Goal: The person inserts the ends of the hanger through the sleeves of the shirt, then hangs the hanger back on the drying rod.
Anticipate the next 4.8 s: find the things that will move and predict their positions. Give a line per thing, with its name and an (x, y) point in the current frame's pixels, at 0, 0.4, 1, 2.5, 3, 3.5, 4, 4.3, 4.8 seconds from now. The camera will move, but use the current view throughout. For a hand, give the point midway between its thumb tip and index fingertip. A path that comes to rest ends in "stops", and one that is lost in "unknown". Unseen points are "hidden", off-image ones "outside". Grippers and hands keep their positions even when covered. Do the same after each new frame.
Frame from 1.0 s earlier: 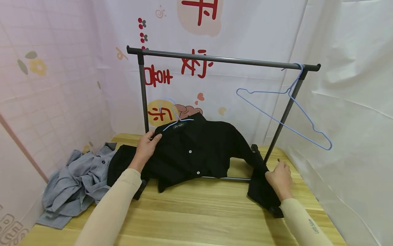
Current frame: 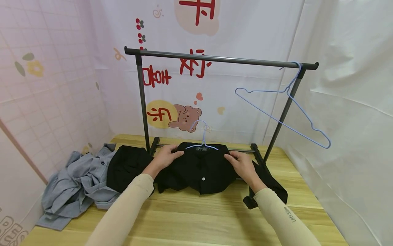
black button-up shirt: (201, 174) (202, 176) (203, 178) (209, 160) (207, 157) stops
light blue wire hanger: (203, 144) (205, 148) (210, 148) (249, 138) (254, 136) stops
left hand: (182, 153) (182, 158) (185, 153) (147, 156) (119, 153) (135, 160) (138, 168) (129, 151) unknown
right hand: (225, 157) (225, 162) (230, 166) (261, 161) (267, 163) stops

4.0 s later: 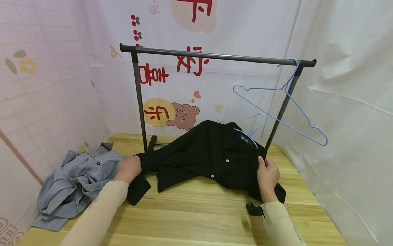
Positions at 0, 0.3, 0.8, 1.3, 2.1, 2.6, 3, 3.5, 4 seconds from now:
black button-up shirt: (206, 156) (206, 156) (205, 153) (207, 154) (206, 155) (205, 153) (204, 151) (197, 145) (184, 131)
light blue wire hanger: (251, 135) (252, 135) (251, 134) (250, 135) (249, 135) (247, 130) (246, 128) (227, 115) (210, 91)
left hand: (135, 167) (126, 150) unknown
right hand: (262, 162) (262, 162) (262, 163) (261, 162) (260, 163) (258, 155) (258, 153) (243, 144) (222, 127)

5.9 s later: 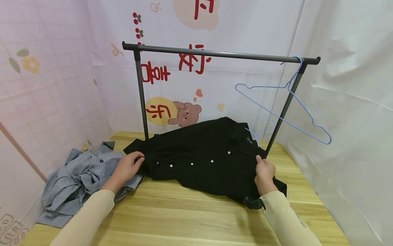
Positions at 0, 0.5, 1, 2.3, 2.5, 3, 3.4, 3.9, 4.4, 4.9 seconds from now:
light blue wire hanger: (257, 137) (259, 140) (263, 141) (272, 148) (272, 149) (272, 148) stops
left hand: (143, 159) (147, 159) (157, 153) (138, 142) (144, 164) (148, 180) (136, 153) (147, 173) (134, 157) (144, 154)
right hand: (259, 160) (260, 163) (265, 167) (273, 172) (273, 173) (274, 174) (274, 171) (275, 171) stops

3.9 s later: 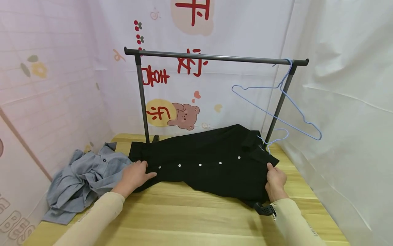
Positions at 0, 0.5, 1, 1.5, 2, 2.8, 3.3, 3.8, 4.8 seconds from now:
light blue wire hanger: (267, 144) (268, 143) (268, 143) (268, 143) (266, 143) (265, 144) (265, 145) (257, 142) hidden
left hand: (147, 172) (136, 156) (145, 153) (187, 183) (175, 167) (230, 193) (227, 188) (211, 184) (217, 174)
right hand: (270, 167) (272, 167) (272, 167) (273, 167) (267, 164) (266, 165) (261, 170) (257, 167) unknown

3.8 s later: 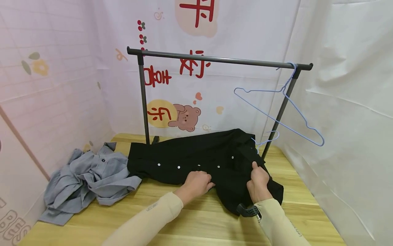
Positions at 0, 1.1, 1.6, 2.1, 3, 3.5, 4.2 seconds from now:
left hand: (211, 187) (217, 178) (219, 210) (210, 172) (206, 211) (198, 174) (200, 175)

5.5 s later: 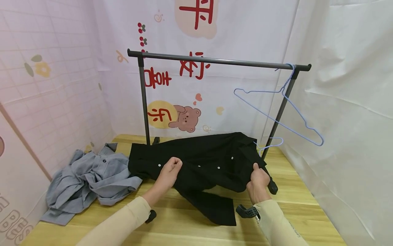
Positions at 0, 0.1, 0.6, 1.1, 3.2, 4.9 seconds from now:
light blue wire hanger: (260, 149) (261, 149) (263, 151) (263, 149) (270, 154) (275, 152)
left hand: (182, 166) (185, 173) (149, 166) unknown
right hand: (257, 164) (259, 164) (261, 167) (259, 169) (266, 176) (269, 177)

